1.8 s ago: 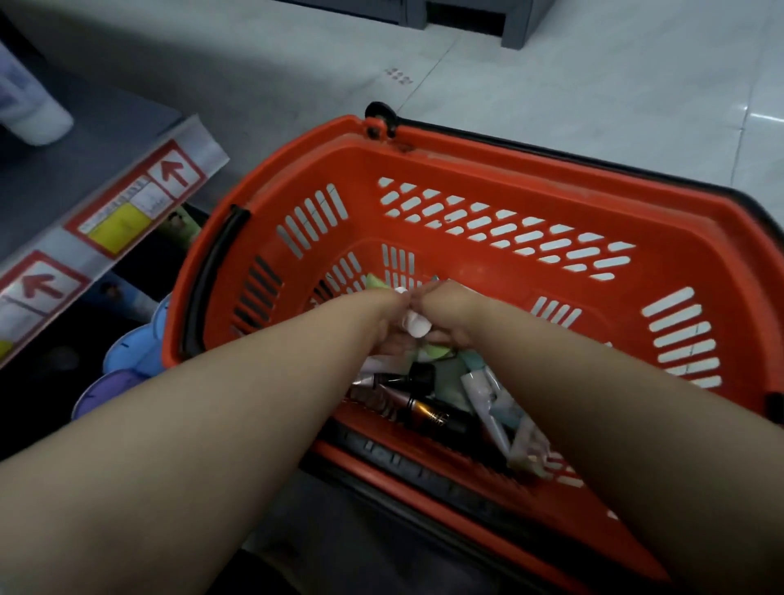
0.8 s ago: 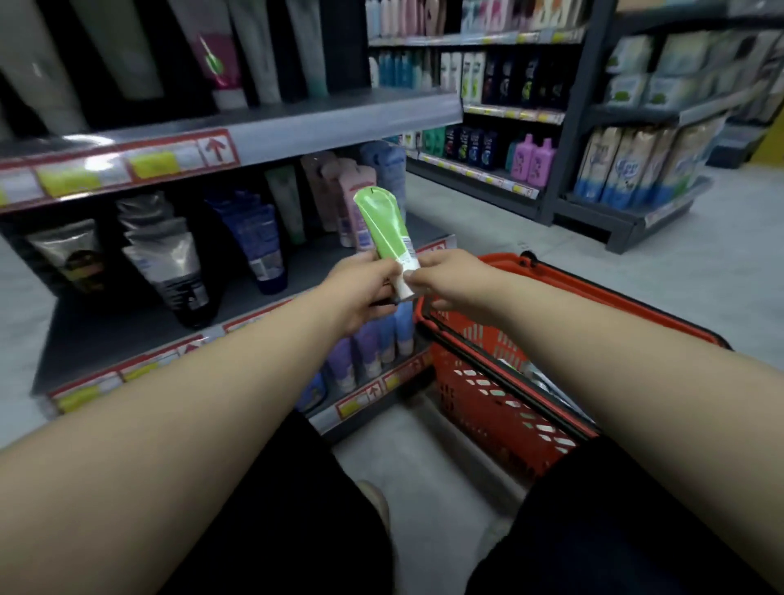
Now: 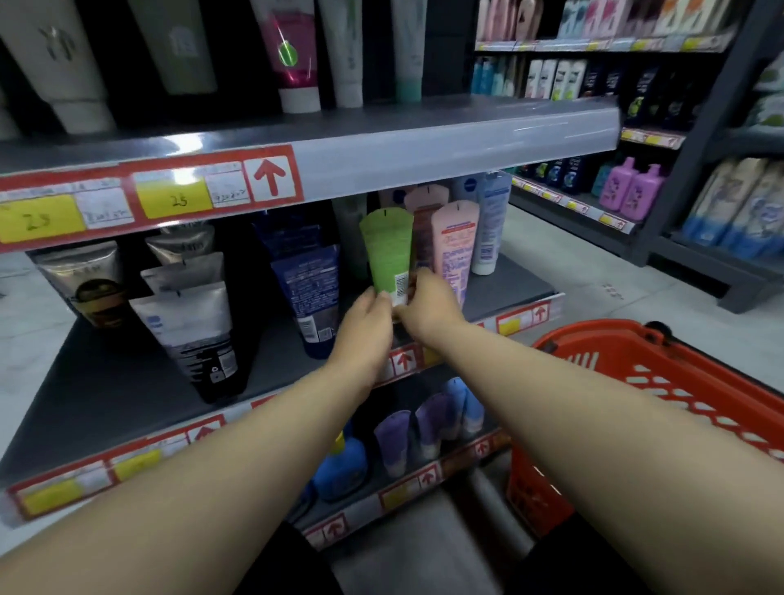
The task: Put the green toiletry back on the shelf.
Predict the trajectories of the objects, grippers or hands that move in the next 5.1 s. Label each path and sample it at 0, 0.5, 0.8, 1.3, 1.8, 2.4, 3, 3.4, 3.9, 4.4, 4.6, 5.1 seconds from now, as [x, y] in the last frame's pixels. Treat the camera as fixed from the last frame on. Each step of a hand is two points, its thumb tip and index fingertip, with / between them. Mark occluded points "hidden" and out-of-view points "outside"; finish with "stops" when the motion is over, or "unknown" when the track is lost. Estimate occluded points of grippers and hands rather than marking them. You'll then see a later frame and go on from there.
green tube with white cap: [390, 252] [398, 270] [445, 316] [477, 383] [525, 374] [523, 376] [505, 388] [520, 396] [518, 386] [516, 376] stops
green tube with white cap: [656, 510] [656, 510] [656, 510] [656, 510] [656, 510] [656, 510] [656, 510] [656, 510] [656, 510] [656, 510] [741, 508] [783, 493]
left hand: [383, 292]/[405, 281] [382, 309]/[386, 285] [447, 354]/[431, 343] [492, 400]/[484, 385] [528, 376]/[532, 388] [522, 370]/[526, 378] [495, 383]/[502, 349] [524, 378]/[535, 346] [697, 420]/[700, 403] [707, 462]/[701, 460] [701, 476]/[697, 471] [729, 501]/[722, 488]
right hand: [385, 305]/[403, 285] [392, 323]/[405, 295] [433, 390]/[442, 347] [482, 428]/[487, 402] [544, 396]/[538, 376] [520, 397]/[523, 385] [494, 401]/[504, 384] [547, 400]/[549, 372] [753, 440]/[732, 400] [758, 511]/[739, 482] [747, 545]/[713, 501] [782, 473]/outside

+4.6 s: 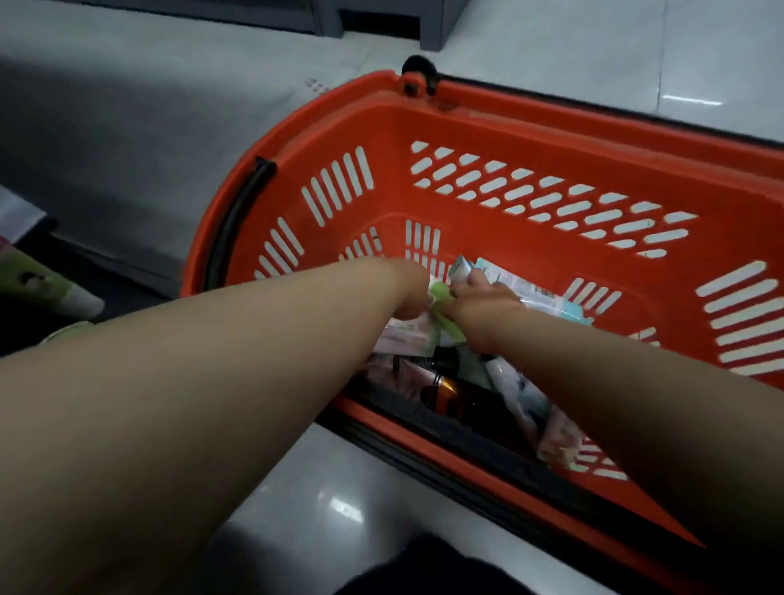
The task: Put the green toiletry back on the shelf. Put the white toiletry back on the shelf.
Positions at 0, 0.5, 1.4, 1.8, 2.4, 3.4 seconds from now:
green tube with white cap: [443, 313] [449, 289] outside [22, 370] [86, 356] [25, 343]
left hand: [408, 295]/[412, 283] [429, 316]/[428, 295] outside [50, 361]/[40, 362] [72, 367]/[86, 336] [200, 276]/[229, 211]
right hand: [471, 329]/[440, 300] [460, 249]/[471, 265] outside [88, 287]/[75, 285] [117, 293]/[112, 293] [313, 264]/[276, 219]

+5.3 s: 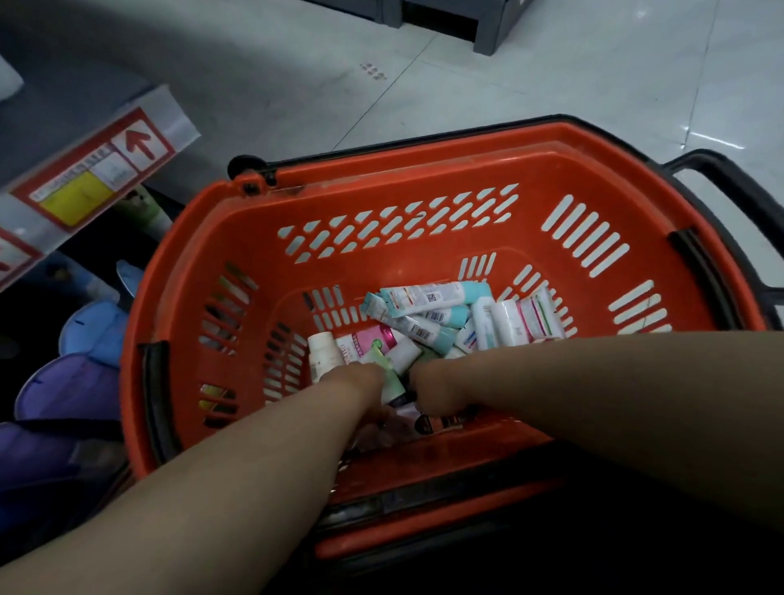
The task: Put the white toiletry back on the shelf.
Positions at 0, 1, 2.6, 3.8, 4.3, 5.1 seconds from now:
white tube with mint green cap: [382, 372] [77, 219] outside stops
white tube with lime green top: hidden hidden hidden [362, 352] [370, 321] outside
left hand: [395, 413]/[378, 372] [90, 269]/[131, 263] outside [344, 391]/[344, 379] [378, 348]/[370, 317] outside
right hand: [424, 403]/[424, 402] [88, 296]/[89, 266] outside [370, 371]/[358, 354] [365, 306]/[374, 321] outside

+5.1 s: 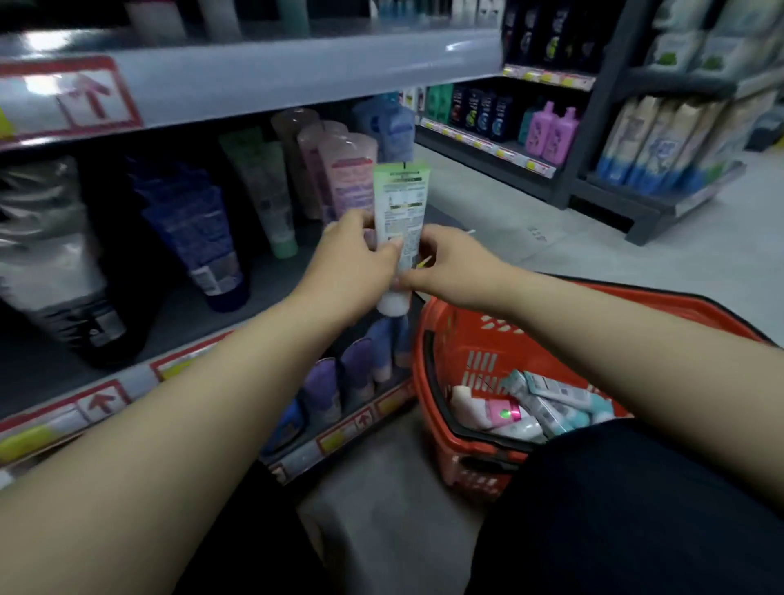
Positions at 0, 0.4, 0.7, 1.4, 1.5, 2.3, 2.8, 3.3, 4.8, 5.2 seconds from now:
white tube with lime green top: [399, 233] [307, 203] [293, 213] stops
white tube with teal cap: [539, 407] [539, 407] [539, 407] [539, 407] [539, 407] [528, 390] [540, 376] [530, 301] outside outside
left hand: [393, 231]/[385, 216] [307, 254]/[305, 233] [292, 284]/[301, 247] [463, 326]/[478, 283] [496, 345]/[511, 300] [524, 412]/[518, 420] [541, 397]/[549, 398] [537, 318]/[536, 310] outside [363, 39]/outside
right hand: [386, 279]/[384, 249] [300, 248]/[315, 216] [309, 267]/[321, 243] [506, 341]/[499, 295] [540, 360]/[532, 311] [558, 421]/[551, 409] [549, 402]/[555, 403] [538, 338]/[532, 330] outside [432, 42]/[437, 4]

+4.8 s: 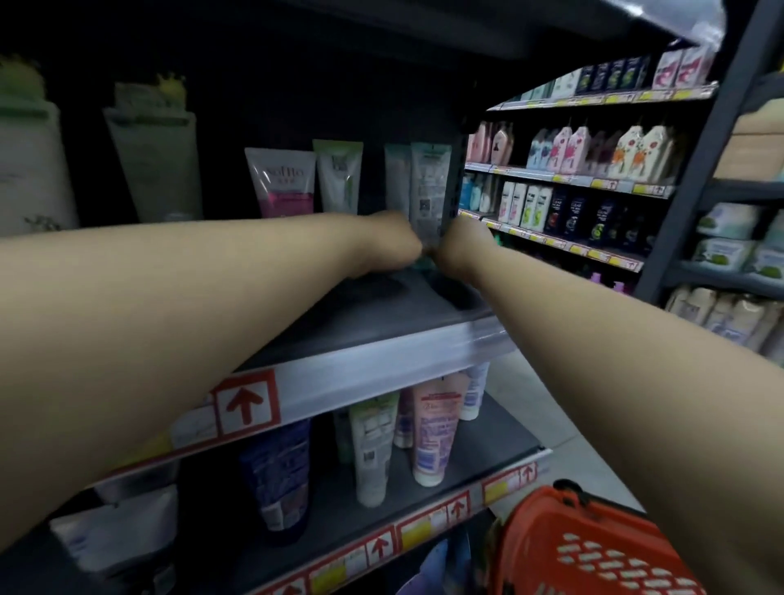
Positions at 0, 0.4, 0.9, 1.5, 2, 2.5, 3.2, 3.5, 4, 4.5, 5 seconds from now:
white tube with teal cap: outside outside outside outside outside outside [615, 355] [538, 198] [454, 204] [441, 211] [441, 211]
left hand: [398, 248]/[407, 260] [493, 355]/[518, 287] outside/[697, 497] outside outside outside [639, 382]/[625, 373] [509, 260]/[532, 215] [428, 280]/[462, 257] [537, 360]/[552, 296] outside/[758, 518]
right hand: [433, 245]/[443, 240] [558, 357]/[556, 312] outside/[750, 566] outside outside outside [610, 432]/[603, 370] [509, 256]/[516, 226] [432, 251]/[448, 245] [611, 392]/[591, 323] outside

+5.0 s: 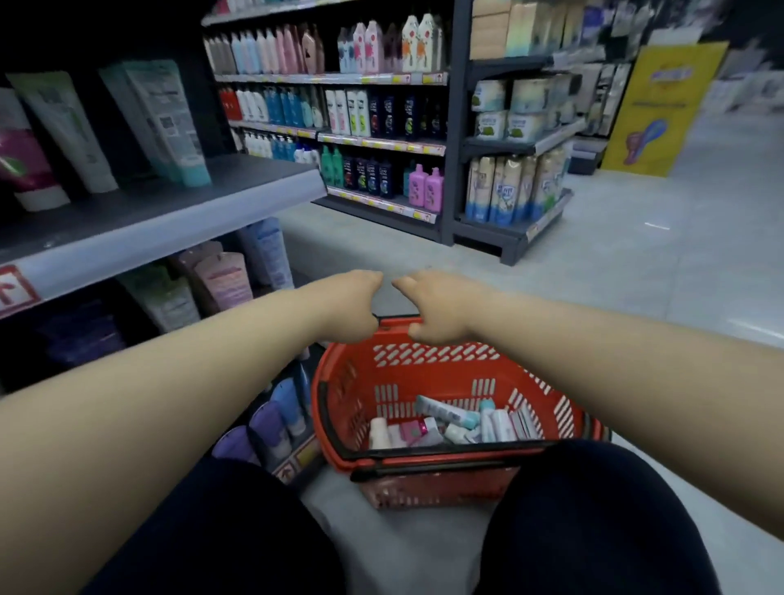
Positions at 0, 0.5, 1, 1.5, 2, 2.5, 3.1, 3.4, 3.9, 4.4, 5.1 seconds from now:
white tube with teal cap: [447, 412] [447, 412] [433, 402] [423, 376] [362, 291] [208, 108] [191, 120] [189, 131] [189, 131] hidden hidden
left hand: [373, 314]/[378, 266] [421, 369]/[421, 352] [429, 411]/[428, 423] [429, 389]/[433, 388] [365, 304]/[371, 302] [204, 159]/[210, 134] [173, 177]/[204, 161] [209, 190]/[221, 166] [378, 316]/[384, 291] [450, 389]/[451, 373] [462, 435]/[469, 437]
right hand: [403, 323]/[399, 279] [450, 369]/[449, 347] [444, 413]/[445, 408] [429, 386]/[428, 383] [358, 327]/[358, 295] [194, 165]/[223, 129] [182, 169]/[205, 151] [247, 204]/[248, 167] [404, 317]/[401, 284] [469, 391]/[468, 372] [466, 430]/[490, 408]

